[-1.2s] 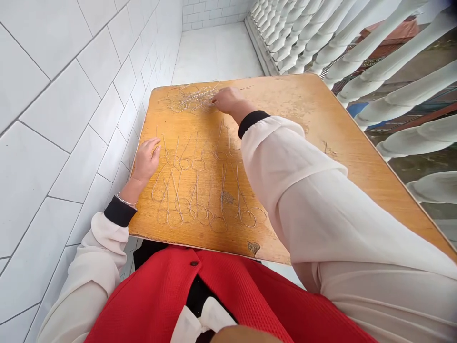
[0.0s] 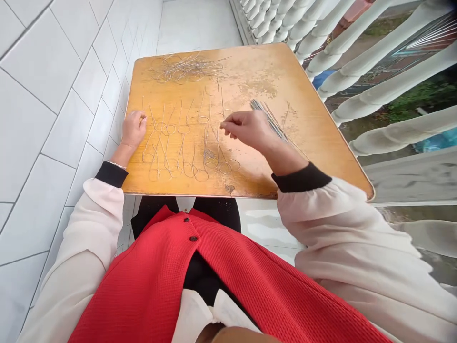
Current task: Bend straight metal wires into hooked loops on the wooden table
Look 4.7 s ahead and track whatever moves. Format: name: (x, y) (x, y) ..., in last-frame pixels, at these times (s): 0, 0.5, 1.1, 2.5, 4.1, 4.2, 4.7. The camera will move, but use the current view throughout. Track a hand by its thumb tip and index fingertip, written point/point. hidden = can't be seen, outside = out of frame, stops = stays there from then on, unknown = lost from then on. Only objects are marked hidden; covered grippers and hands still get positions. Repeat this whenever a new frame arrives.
thin metal wire: hidden hidden hidden hidden (141, 108) (142, 109) (154, 95)
left hand: (146, 117)/(146, 119) (158, 166)/(154, 148) (167, 173)/(162, 154) (175, 172)/(171, 154) (138, 107)/(143, 105) (135, 108)/(141, 105) (141, 78)/(148, 68)
right hand: (222, 122)/(218, 128) (187, 181)/(173, 167) (180, 174)/(166, 167) (191, 177)/(184, 160) (201, 166)/(197, 171) (201, 166)/(197, 170) (199, 141)/(193, 140)

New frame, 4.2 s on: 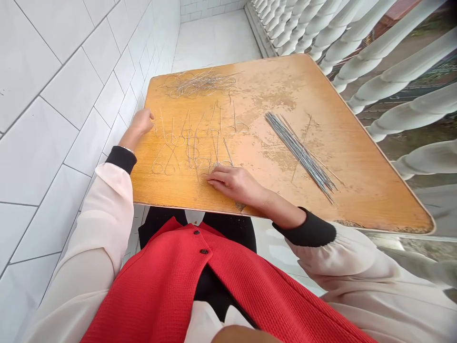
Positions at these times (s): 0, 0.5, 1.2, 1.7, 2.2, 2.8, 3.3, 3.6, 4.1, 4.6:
thin metal wire: (155, 122) (167, 111) (206, 73) (207, 118) (182, 198) (204, 123) (177, 148) (181, 142) (190, 130) (200, 116)
bunch of looped wires: (191, 148) (191, 148) (191, 148) (191, 148) (199, 146) (203, 112) (201, 102) (201, 102) (203, 102) (197, 102)
left hand: (149, 122)/(154, 119) (154, 98)/(161, 88) (194, 84)/(208, 79) (193, 122)/(195, 131) (179, 179)/(182, 181) (194, 113)/(195, 116) (167, 126)/(167, 133) (158, 148)/(155, 152) (187, 101)/(186, 105) (194, 105)/(193, 114)
right hand: (211, 179)/(207, 183) (208, 155)/(203, 154) (231, 35)/(220, 59) (232, 103)/(223, 113) (220, 193)/(205, 192) (209, 122)/(203, 123) (250, 157)/(239, 165) (243, 186)/(228, 189) (214, 102)/(214, 105) (204, 117)/(207, 127)

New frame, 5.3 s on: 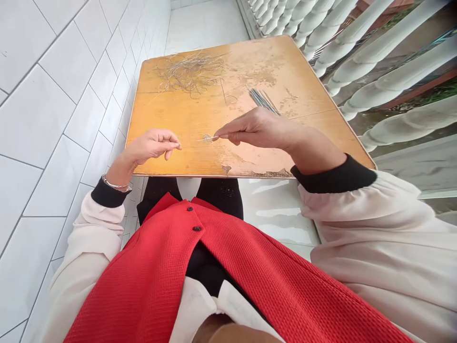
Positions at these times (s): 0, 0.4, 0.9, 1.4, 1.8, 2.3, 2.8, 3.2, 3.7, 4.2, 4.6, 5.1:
thin metal wire: (196, 141) (191, 146) (175, 135) (192, 147) (195, 153) (200, 148) (196, 157) (197, 154) (197, 147) (197, 144) (197, 152) (186, 163)
left hand: (178, 149)/(178, 151) (164, 154)/(168, 157) (161, 150)/(164, 151) (183, 160)/(184, 161) (184, 170)/(182, 170) (190, 169)/(188, 165) (197, 156)/(201, 154) (197, 156)/(202, 154) (196, 150)/(200, 150) (196, 147)/(198, 149) (195, 155)/(196, 155) (195, 151)/(198, 153)

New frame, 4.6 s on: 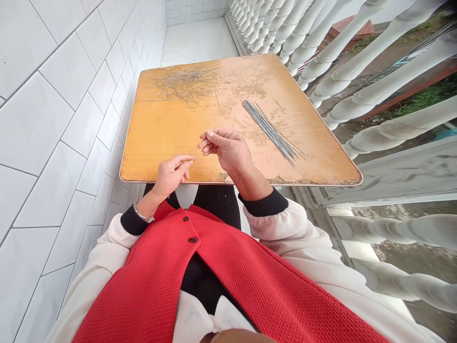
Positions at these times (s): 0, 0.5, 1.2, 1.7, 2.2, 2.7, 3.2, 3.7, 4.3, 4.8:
thin metal wire: (195, 158) (184, 169) (195, 156) (197, 153) (195, 156) (198, 156) (198, 150) (198, 149) (196, 148) (198, 156)
left hand: (193, 161)/(194, 161) (193, 157)/(195, 159) (190, 162)/(191, 163) (188, 164)/(190, 164) (190, 163)/(191, 166) (193, 163)/(195, 164) (195, 151)/(198, 152) (198, 148)/(198, 151) (194, 153)/(193, 153) (197, 162)/(196, 162)
right hand: (200, 127)/(202, 139) (194, 138)/(196, 145) (206, 124)/(207, 138) (208, 125)/(211, 134) (203, 125)/(204, 133) (202, 127)/(204, 134) (198, 131)/(199, 136) (193, 137)/(197, 142) (200, 132)/(201, 137) (199, 133)/(198, 138)

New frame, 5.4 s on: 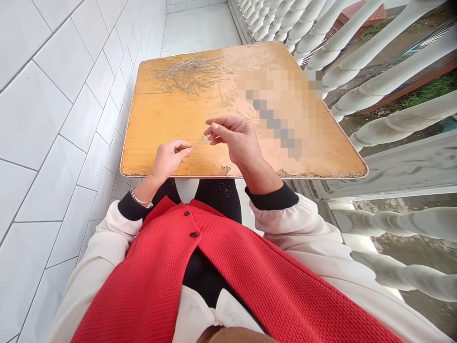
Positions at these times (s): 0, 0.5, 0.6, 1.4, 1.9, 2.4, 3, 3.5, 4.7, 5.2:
thin metal wire: (198, 142) (194, 146) (195, 144) (205, 158) (205, 163) (200, 152) (200, 150) (206, 151) (203, 156) (199, 157)
left hand: (193, 150)/(194, 151) (198, 148)/(197, 152) (192, 142)/(192, 145) (177, 119)/(173, 121) (180, 122)/(176, 131) (188, 115)/(186, 121) (188, 117)/(189, 126) (188, 123)/(190, 130) (185, 123)/(187, 126) (187, 125)/(189, 125)
right hand: (202, 127)/(203, 129) (188, 141)/(194, 145) (189, 140)/(195, 145) (188, 144)/(191, 148) (191, 137)/(190, 141) (199, 121)/(197, 131) (201, 119)/(198, 129) (198, 120)/(196, 131) (195, 133)/(195, 138) (197, 128)/(196, 135)

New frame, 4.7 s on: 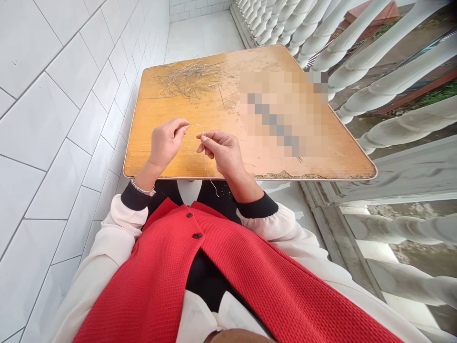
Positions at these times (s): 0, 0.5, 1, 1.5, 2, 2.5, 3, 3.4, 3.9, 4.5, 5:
thin metal wire: (204, 158) (201, 158) (196, 158) (192, 168) (189, 168) (192, 166) (195, 163) (200, 163) (195, 144) (190, 144) (188, 146)
left hand: (186, 126)/(188, 129) (188, 127)/(190, 128) (195, 148)/(196, 149) (198, 150)/(199, 151) (197, 152)/(197, 154) (193, 148)/(193, 152) (189, 143)/(189, 148) (190, 144)/(191, 149) (189, 143)/(188, 147) (190, 145)/(188, 152) (191, 147)/(190, 155)
right hand: (196, 136)/(196, 140) (198, 131)/(197, 138) (197, 132)/(198, 137) (195, 134)/(197, 139) (196, 134)/(198, 138) (198, 132)/(200, 137) (198, 134)/(200, 139) (200, 131)/(200, 135) (199, 158)/(198, 151) (202, 156)/(198, 154) (208, 145)/(205, 150)

